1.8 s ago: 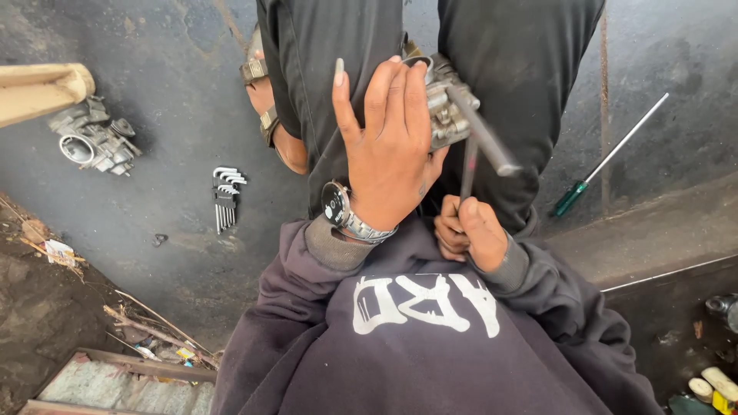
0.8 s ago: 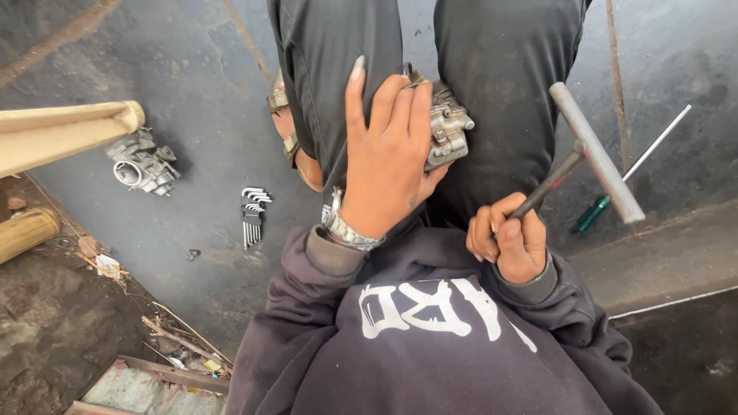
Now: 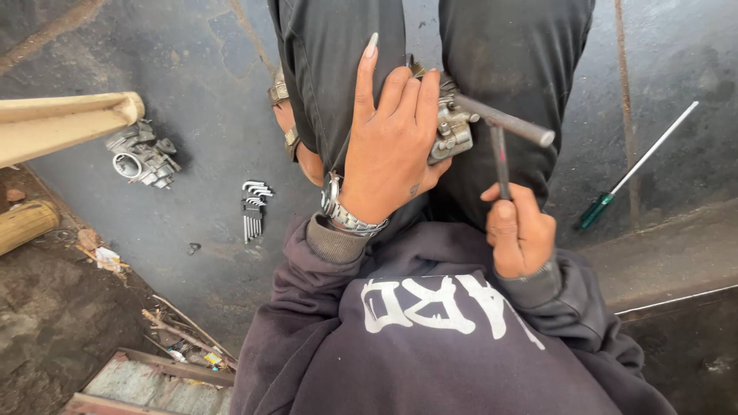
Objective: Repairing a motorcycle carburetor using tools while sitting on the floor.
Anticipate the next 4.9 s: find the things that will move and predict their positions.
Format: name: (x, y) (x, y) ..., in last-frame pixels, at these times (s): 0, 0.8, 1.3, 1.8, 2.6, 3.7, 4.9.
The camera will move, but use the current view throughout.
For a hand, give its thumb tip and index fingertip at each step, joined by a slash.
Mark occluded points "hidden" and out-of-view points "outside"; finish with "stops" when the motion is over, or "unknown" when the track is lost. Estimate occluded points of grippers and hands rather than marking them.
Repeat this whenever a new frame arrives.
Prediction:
silver metal carburetor: (445, 118) (446, 114) (446, 112) (443, 111) (445, 111) (445, 114) (450, 137)
metal T-handle wrench: (502, 164) (528, 193) (510, 188) (493, 170) (595, 212) (507, 166) (548, 168)
left hand: (443, 150)/(431, 68) (442, 150)/(429, 66) (442, 149)/(430, 67) (444, 147)/(430, 66) (442, 146)/(428, 63) (441, 147)/(427, 67) (477, 172)/(455, 108)
right hand: (503, 203)/(490, 199) (515, 220)/(505, 205) (508, 220)/(498, 205) (492, 208)/(487, 207) (535, 234)/(517, 214) (504, 208)/(485, 217) (528, 206)/(520, 190)

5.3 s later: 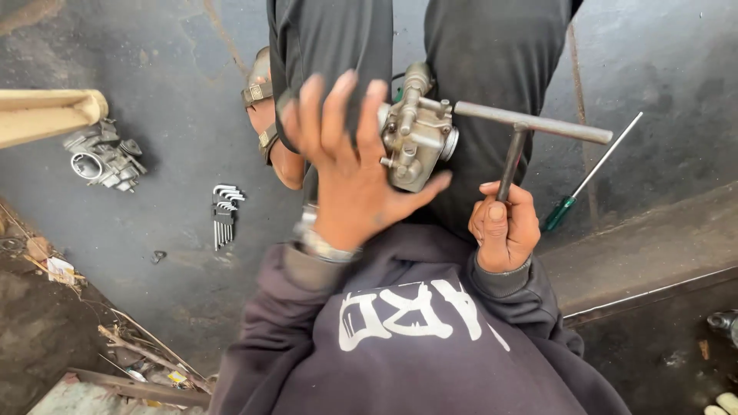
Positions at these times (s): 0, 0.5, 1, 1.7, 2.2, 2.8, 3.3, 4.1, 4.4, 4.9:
metal T-handle wrench: (512, 164) (514, 152) (494, 175) (508, 192) (479, 178) (571, 249) (581, 258) (586, 274) (520, 197) (577, 232)
left hand: (443, 166)/(372, 86) (449, 180)/(412, 113) (434, 167)/(405, 108) (423, 161)/(400, 91) (406, 156)/(404, 98) (410, 156)/(403, 98) (404, 154)/(400, 102) (393, 147)/(393, 101) (400, 151)/(399, 96) (393, 158)/(407, 99)
right hand: (497, 205)/(490, 188) (500, 198)/(507, 161) (488, 206)/(503, 172) (494, 218)/(484, 212) (476, 210)/(461, 214) (514, 241)/(502, 230) (523, 248)/(508, 232) (509, 234)/(508, 234) (501, 226)/(493, 237) (535, 237)/(520, 230)

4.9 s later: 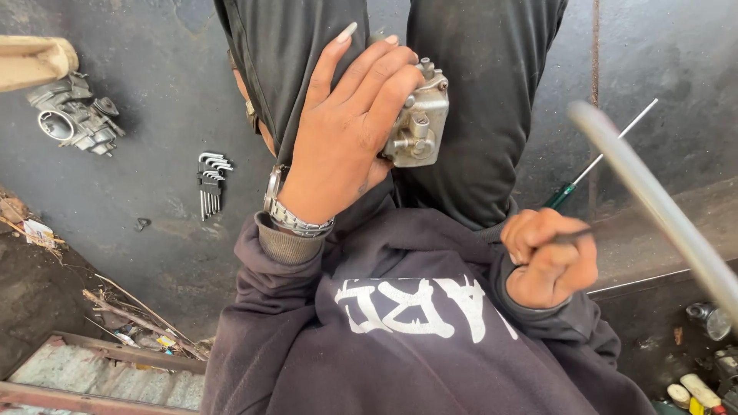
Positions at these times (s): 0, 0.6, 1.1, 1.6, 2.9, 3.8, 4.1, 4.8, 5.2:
silver metal carburetor: (417, 113) (421, 118) (424, 122) (421, 122) (424, 126) (425, 124) (422, 126) stops
metal T-handle wrench: (588, 231) (472, 175) (512, 173) (568, 224) (569, 206) (529, 187) (485, 177) (591, 242) (516, 193)
left hand: (393, 140)/(415, 73) (396, 141)/(418, 77) (394, 137)/(420, 93) (394, 133)/(418, 92) (390, 139)/(423, 94) (395, 138)/(425, 96) (393, 140)/(426, 96) (393, 139)/(424, 98) (400, 146)/(427, 103)
right hand: (543, 233)/(525, 224) (479, 211)/(477, 210) (502, 216)/(491, 217) (528, 242)/(525, 216) (539, 231)/(517, 215) (525, 224)/(504, 230) (523, 238)/(498, 237) (555, 246)/(518, 240) (516, 217)/(487, 223)

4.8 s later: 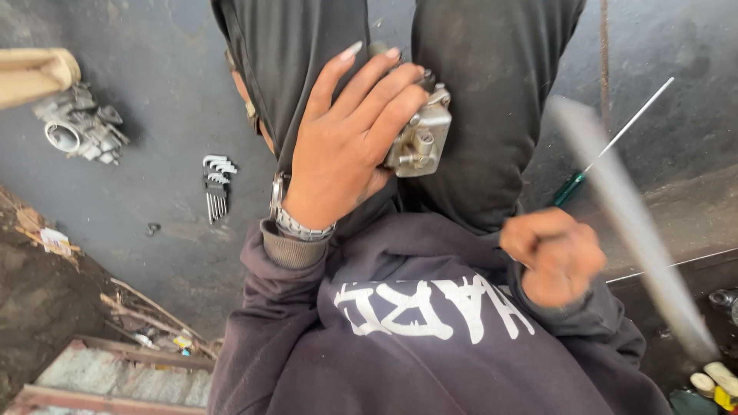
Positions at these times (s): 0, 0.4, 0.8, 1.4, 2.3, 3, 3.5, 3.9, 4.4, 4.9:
silver metal carburetor: (421, 124) (416, 128) (410, 132) (443, 134) (417, 128) (406, 121) (395, 117) (394, 116) (397, 114) (398, 110)
metal T-handle wrench: (594, 236) (518, 187) (603, 114) (536, 152) stops
short green-handled screwdriver: hidden hidden (515, 153) (502, 148) (464, 231) (491, 193) (495, 194) (494, 196) (499, 198) (503, 185)
left hand: (387, 137)/(414, 95) (393, 144)/(418, 101) (415, 169)/(421, 92) (460, 178)/(448, 102) (423, 175)/(424, 106) (412, 152)/(425, 111) (411, 135)/(419, 116) (409, 133)/(419, 116) (405, 132)/(415, 119) (405, 129)/(414, 109)
right hand: (556, 243)/(518, 237) (517, 213)/(487, 219) (592, 138)/(587, 139) (475, 172)/(490, 162) (524, 263)/(489, 227) (499, 229)/(510, 188) (505, 230)/(517, 190) (516, 231)/(499, 188) (513, 228)/(496, 189) (509, 215)/(512, 171)

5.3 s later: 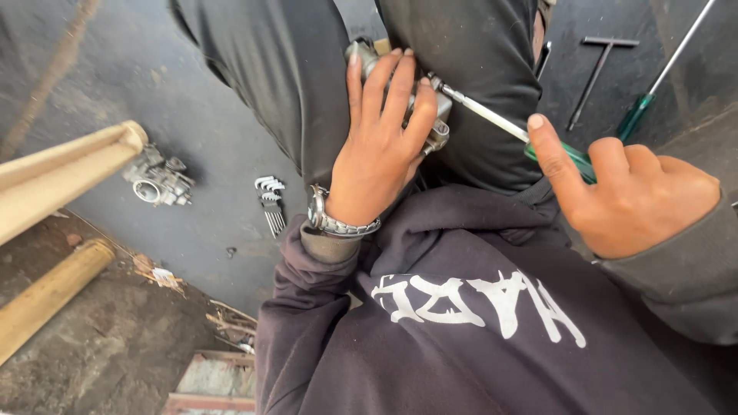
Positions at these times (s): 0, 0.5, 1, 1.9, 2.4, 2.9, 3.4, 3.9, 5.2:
silver metal carburetor: (409, 98) (421, 103) (428, 107) (418, 121) (413, 100) (414, 116) (418, 117) (416, 114) (408, 131)
short green-handled screwdriver: (528, 141) (544, 142) (556, 142) (530, 180) (517, 173) (508, 185) (505, 184) (501, 192) (490, 224)
left hand: (418, 120)/(422, 83) (429, 145)/(401, 53) (428, 134)/(407, 57) (409, 196)/(420, 97) (409, 119)/(406, 80) (385, 132)/(418, 61) (389, 129)/(416, 71) (393, 117)/(420, 84) (377, 142)/(416, 64)
right hand: (565, 163)/(542, 121) (592, 175)/(553, 141) (587, 184)/(581, 130) (545, 219)/(536, 180) (535, 211)/(529, 174) (522, 217)/(511, 174) (532, 207)/(500, 180) (509, 219)/(502, 177) (511, 289)/(505, 210)

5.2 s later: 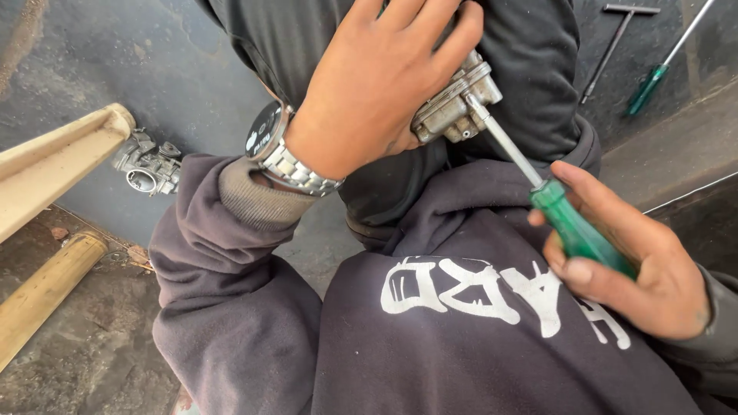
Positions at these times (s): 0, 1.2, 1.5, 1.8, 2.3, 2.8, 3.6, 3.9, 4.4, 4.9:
silver metal carburetor: (450, 90) (451, 96) (461, 91) (458, 89) (457, 79) (445, 89) (436, 131) (433, 144) (429, 164) (434, 152)
short green-handled screwdriver: (543, 190) (535, 191) (530, 209) (521, 209) (545, 211) (513, 201) (504, 176) (530, 180) (545, 194) (559, 196)
left hand: (411, 106)/(466, 6) (437, 78)/(458, 32) (436, 65)/(448, 36) (437, 55)/(442, 31) (443, 66)/(439, 46) (430, 150)/(430, 57) unknown
right hand: (570, 261)/(560, 175) (566, 227)/(525, 190) (552, 241)/(527, 205) (535, 245)/(519, 203) (567, 233)/(541, 207) (556, 246)/(520, 211) (534, 210)/(514, 177) (556, 215)/(537, 180) (574, 232)/(534, 201) (582, 231)/(543, 204)

